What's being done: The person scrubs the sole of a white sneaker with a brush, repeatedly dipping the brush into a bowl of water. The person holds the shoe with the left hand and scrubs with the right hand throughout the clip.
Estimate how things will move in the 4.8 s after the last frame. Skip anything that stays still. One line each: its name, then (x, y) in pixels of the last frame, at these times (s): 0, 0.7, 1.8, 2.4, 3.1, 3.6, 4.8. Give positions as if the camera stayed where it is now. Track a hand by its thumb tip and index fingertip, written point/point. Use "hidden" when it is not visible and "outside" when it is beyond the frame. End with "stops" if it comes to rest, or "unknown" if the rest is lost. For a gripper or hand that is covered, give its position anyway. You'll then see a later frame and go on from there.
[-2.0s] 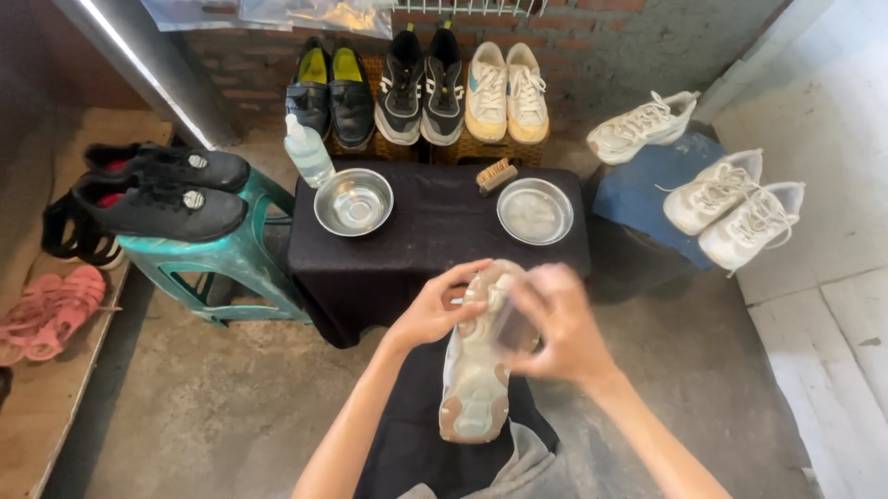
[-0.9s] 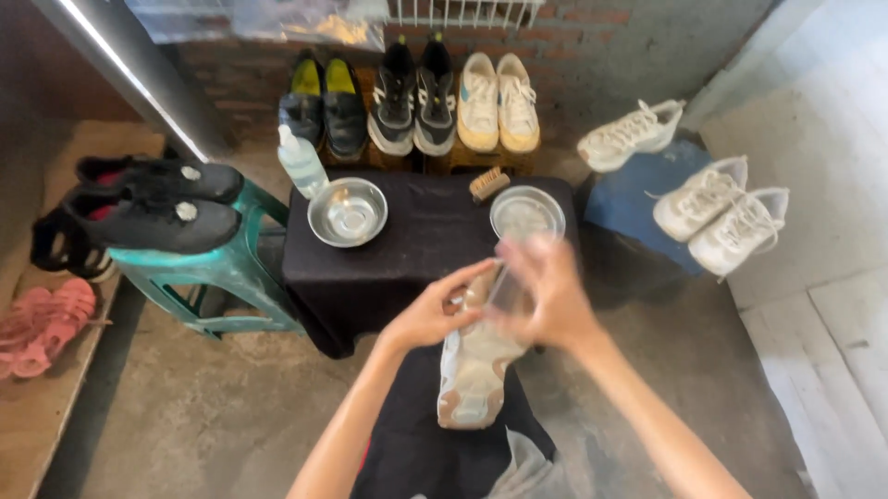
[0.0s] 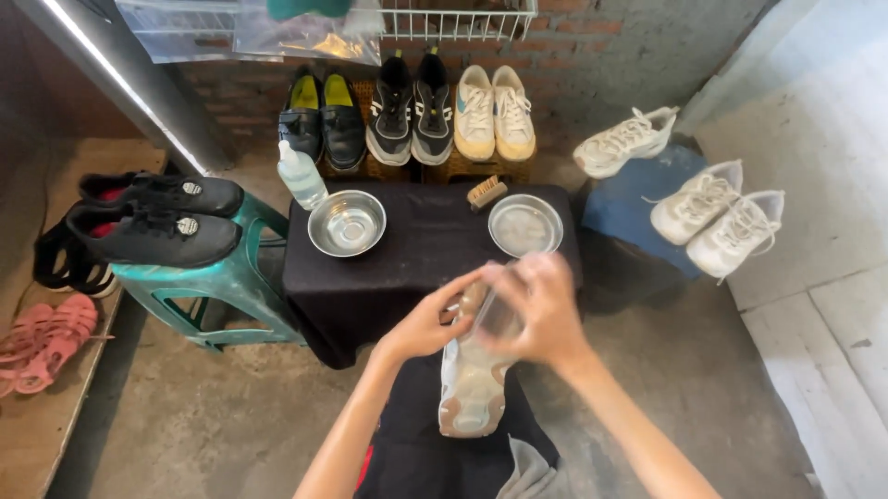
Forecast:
dark brown scrubbing brush: (498, 308) (513, 292) (529, 298) (527, 294) (529, 296) (539, 297) (544, 291)
right hand: (472, 333)/(483, 269) (483, 285)/(543, 264) (498, 294)/(556, 269) (494, 296)/(538, 261) (496, 292)/(545, 261) (501, 293)/(561, 269) (507, 288)/(563, 263)

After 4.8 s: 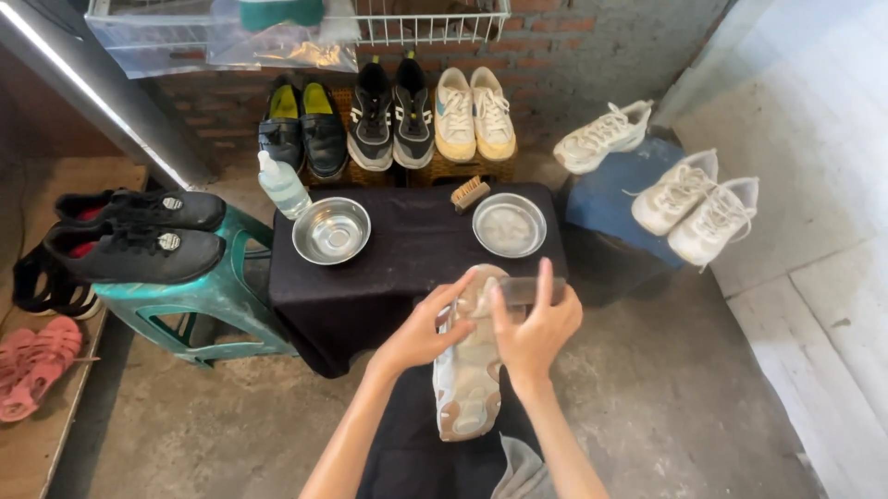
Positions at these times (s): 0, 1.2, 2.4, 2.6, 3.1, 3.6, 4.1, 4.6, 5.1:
dark brown scrubbing brush: (529, 290) (528, 288) (495, 261) (504, 258) (487, 286) (507, 264) (519, 337) (526, 331) (516, 339)
left hand: (470, 329)/(472, 273) (472, 332)/(473, 275) (479, 337)/(460, 263) (478, 338)/(456, 261) (474, 336)/(456, 262) (475, 343)/(458, 270) (475, 335)/(477, 275) (474, 328)/(480, 281) (471, 321)/(474, 277)
right hand: (492, 289)/(545, 262) (494, 291)/(537, 255) (476, 288)/(476, 242) (488, 274)/(487, 235) (468, 316)/(474, 256) (491, 271)/(484, 244) (507, 377)/(493, 328) (524, 360)/(497, 319) (512, 370)/(488, 325)

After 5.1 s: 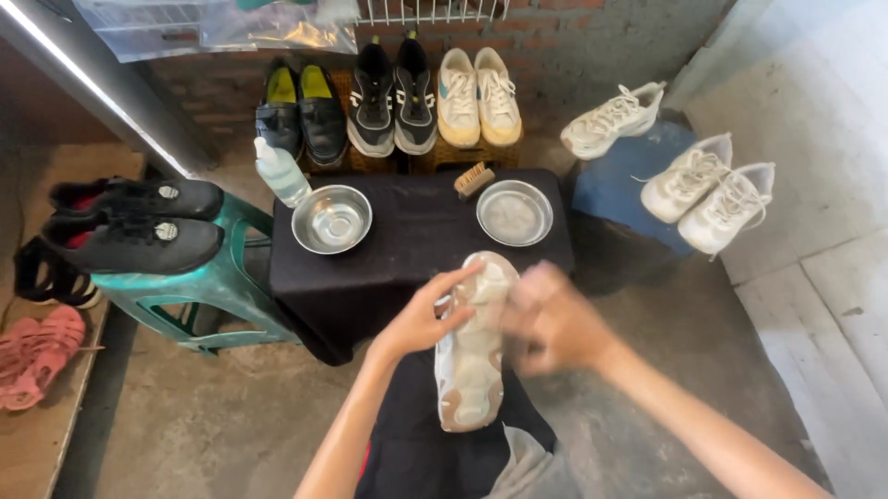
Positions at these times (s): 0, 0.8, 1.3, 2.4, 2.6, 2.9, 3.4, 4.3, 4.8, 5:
dark brown scrubbing brush: (519, 330) (525, 331) (514, 367) (504, 354) (515, 333) (510, 324) (510, 299) (525, 276) (532, 297) (525, 297)
left hand: (473, 313)/(476, 267) (477, 313)/(488, 284) (475, 318)/(487, 285) (478, 319)/(485, 275) (481, 320)/(488, 275) (485, 322)/(484, 263) (481, 325)/(484, 261) (484, 324)/(484, 260) (484, 325)/(486, 267) (491, 326)/(495, 266)
right hand: (515, 361)/(491, 316) (510, 367)/(503, 310) (503, 406)/(489, 351) (489, 393)/(481, 338) (491, 353)/(505, 307) (485, 344)/(510, 292) (485, 305)/(517, 261) (498, 293)/(519, 248) (500, 296)/(545, 267) (487, 301)/(531, 268)

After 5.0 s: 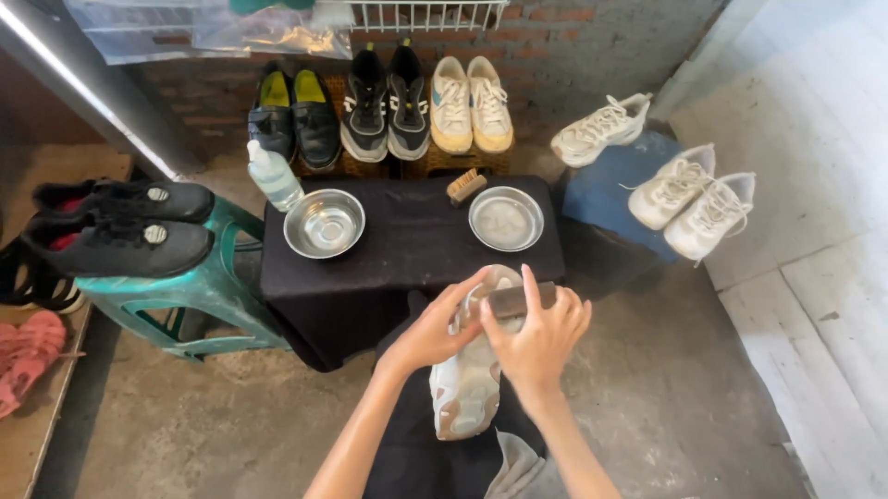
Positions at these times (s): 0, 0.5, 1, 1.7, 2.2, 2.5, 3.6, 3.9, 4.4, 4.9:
dark brown scrubbing brush: (519, 299) (516, 294) (525, 275) (510, 287) (502, 291) (513, 278) (522, 294) (529, 319) (521, 305) (525, 332)
left hand: (485, 329)/(489, 269) (486, 327)/(490, 264) (473, 327)/(473, 267) (481, 326)/(484, 265) (476, 324)/(478, 267) (474, 326)/(477, 270) (481, 328)/(483, 274) (474, 326)/(475, 272) stops
right hand: (481, 303)/(525, 271) (490, 291)/(524, 271) (496, 283)/(533, 241) (489, 320)/(497, 245) (477, 321)/(494, 251) (491, 319)/(501, 248) (534, 337)/(495, 278) (549, 359)/(489, 304) (529, 347)/(507, 272) (530, 378)/(494, 310)

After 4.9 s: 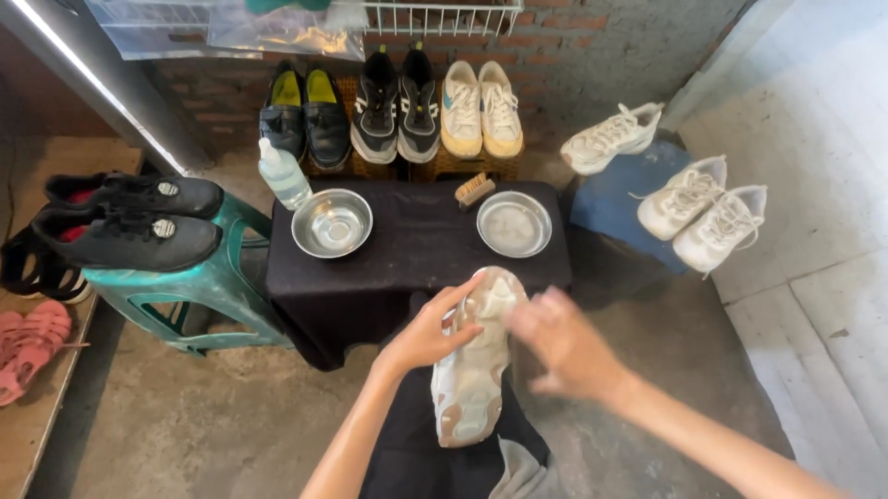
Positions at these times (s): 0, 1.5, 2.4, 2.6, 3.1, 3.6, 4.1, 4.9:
dark brown scrubbing brush: (533, 340) (530, 301) (528, 286) (533, 284) (534, 274) (528, 276) (521, 295) (526, 289)
left hand: (478, 330)/(479, 277) (482, 334)/(484, 275) (485, 335)/(490, 276) (484, 335)/(487, 277) (489, 339)/(492, 278) (486, 339)/(489, 279) (481, 351)/(491, 271) (481, 354)/(491, 270)
right hand: (535, 386)/(503, 316) (532, 345)/(510, 265) (535, 330)/(508, 254) (529, 333)/(520, 248) (516, 325)/(544, 232) (505, 324)/(535, 232) (495, 334)/(522, 252) (493, 310)/(537, 252)

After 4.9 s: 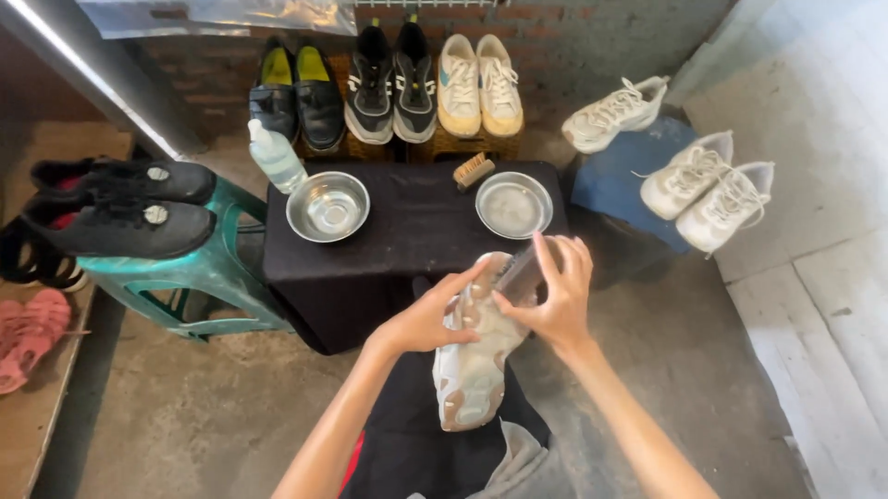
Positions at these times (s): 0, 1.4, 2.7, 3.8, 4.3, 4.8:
dark brown scrubbing brush: (524, 273) (497, 324) (489, 324) (524, 314) (539, 314) (510, 320)
left hand: (479, 340)/(489, 255) (477, 339)/(488, 264) (479, 290)/(489, 261) (481, 299)/(489, 266) (473, 304)/(481, 261) (472, 308)/(480, 274)
right hand: (491, 296)/(536, 235) (474, 364)/(478, 293) (462, 364)/(482, 282) (492, 318)/(548, 281) (507, 309)/(558, 288) (482, 316)/(533, 287)

